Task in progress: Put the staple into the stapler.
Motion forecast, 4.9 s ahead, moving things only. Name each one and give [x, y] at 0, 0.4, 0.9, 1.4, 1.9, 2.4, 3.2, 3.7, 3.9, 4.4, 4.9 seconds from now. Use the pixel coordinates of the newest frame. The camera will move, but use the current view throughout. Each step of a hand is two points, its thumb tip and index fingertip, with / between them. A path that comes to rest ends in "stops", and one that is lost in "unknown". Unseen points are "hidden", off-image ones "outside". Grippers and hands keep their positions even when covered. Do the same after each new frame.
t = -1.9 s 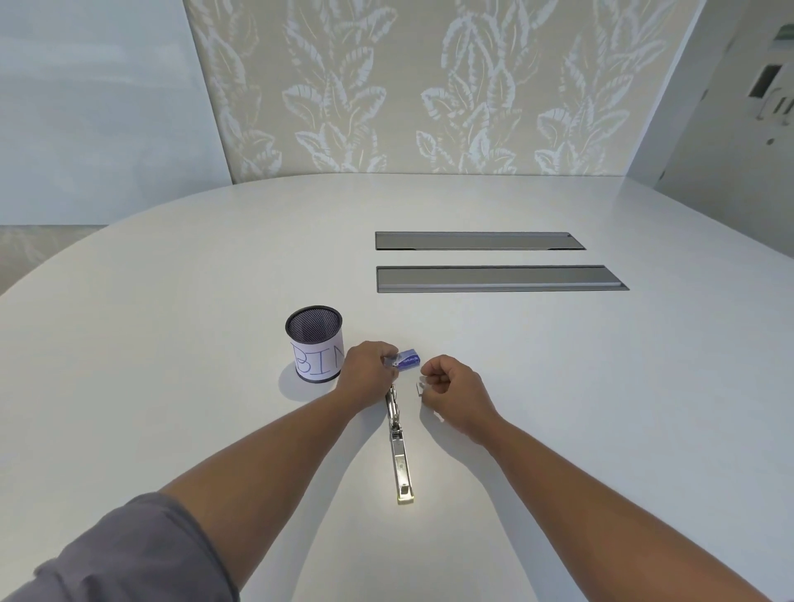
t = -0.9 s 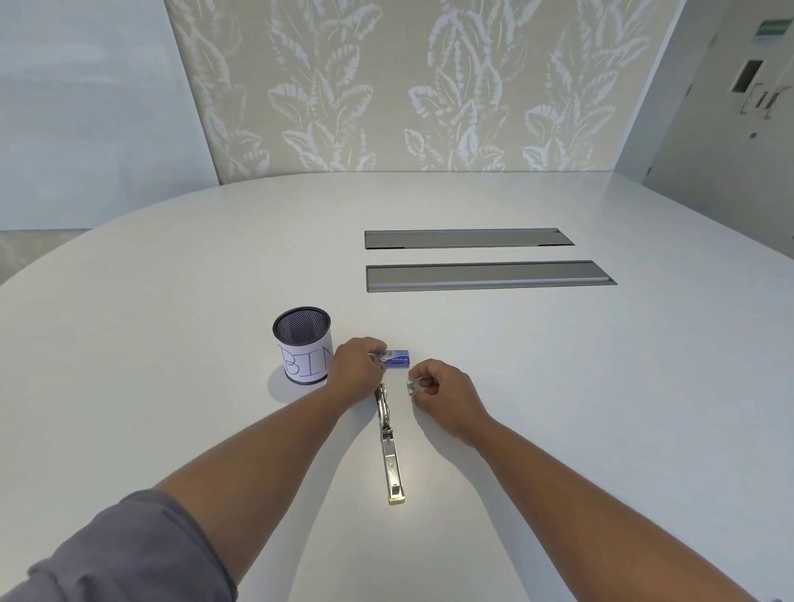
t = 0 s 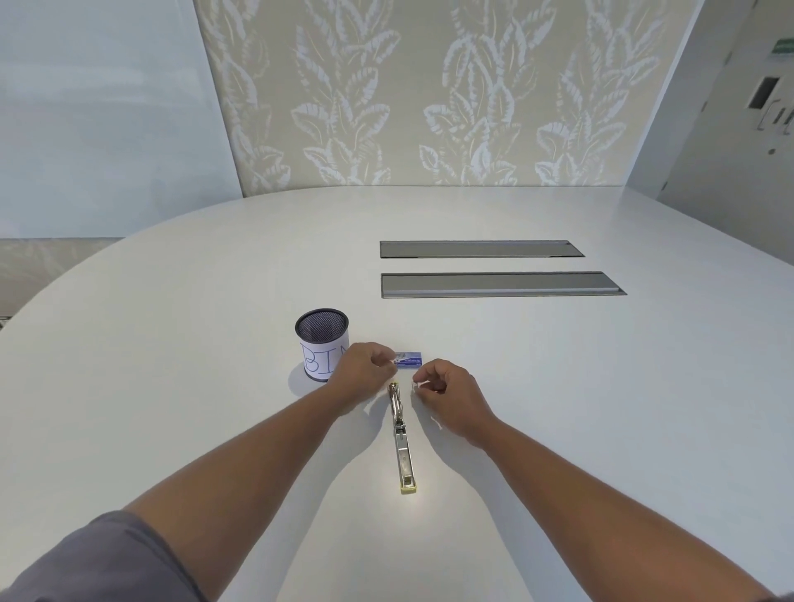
left hand: [392, 367]/[393, 360] [405, 385]/[398, 383] [393, 389]/[393, 390] [397, 400]/[397, 401] [397, 403]/[398, 403] [393, 413]/[385, 384] [389, 388]/[389, 388] [388, 388]/[389, 389] [388, 388]/[389, 389] [388, 388]/[390, 389] [397, 392]/[391, 390]
right hand: [422, 390]/[418, 385] [412, 391]/[403, 377] [396, 427]/[404, 418] [399, 427]/[404, 420] [400, 426]/[406, 421] [400, 427]/[407, 420] [398, 427]/[406, 419] [403, 412]/[398, 409] [401, 406]/[393, 400] [387, 409]/[393, 417] [394, 413]/[403, 377]

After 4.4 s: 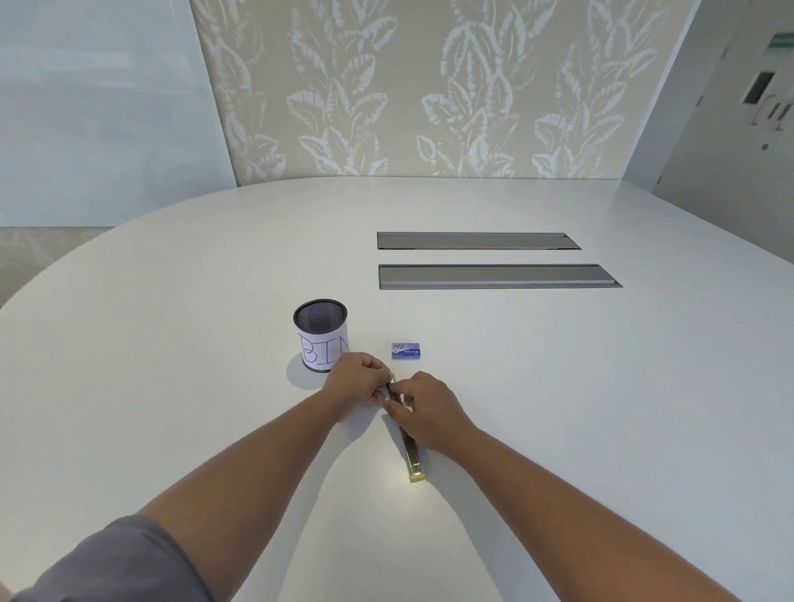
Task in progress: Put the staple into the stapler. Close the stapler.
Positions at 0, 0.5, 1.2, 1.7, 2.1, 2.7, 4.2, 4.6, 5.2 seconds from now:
metal stapler with yellow tips: [406, 431] [408, 427] [406, 417] [405, 406] [405, 390] [400, 383] [391, 398] [393, 404] [393, 406]
left hand: [386, 378]/[388, 379] [396, 383]/[389, 381] [395, 386]/[388, 381] [394, 388]/[385, 384] [395, 388]/[385, 384] [384, 384]/[387, 383] [376, 362]/[373, 388] [388, 358]/[371, 390] [386, 363]/[369, 395]
right hand: [386, 399]/[392, 407] [393, 403]/[402, 367] [396, 420]/[402, 371] [410, 425]/[407, 368] [408, 391]/[402, 367] [407, 399]/[403, 383] [378, 406]/[398, 402] [382, 409]/[404, 415] [383, 409]/[407, 418]

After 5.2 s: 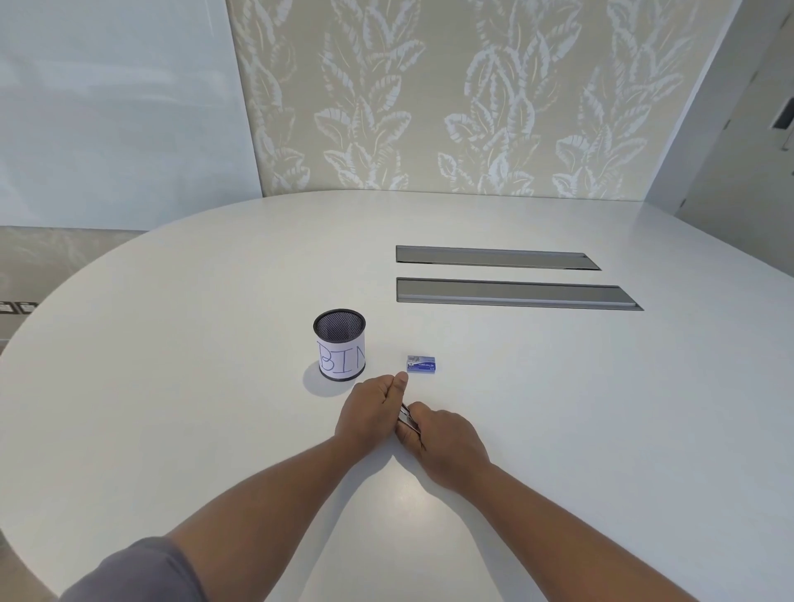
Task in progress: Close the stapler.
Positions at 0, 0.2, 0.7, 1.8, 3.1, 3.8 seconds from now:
metal stapler with yellow tips: [407, 418] [406, 418] [407, 413] [418, 392] [409, 407] [408, 408]
left hand: [402, 374]/[384, 406] [401, 373]/[381, 405] [396, 373]/[391, 404] [400, 405]/[410, 370] [388, 424]/[390, 378] [399, 412]/[393, 371]
right hand: [397, 421]/[420, 431] [398, 420]/[421, 431] [397, 418]/[413, 416] [431, 404]/[427, 384] [439, 416]/[442, 408] [436, 406]/[437, 395]

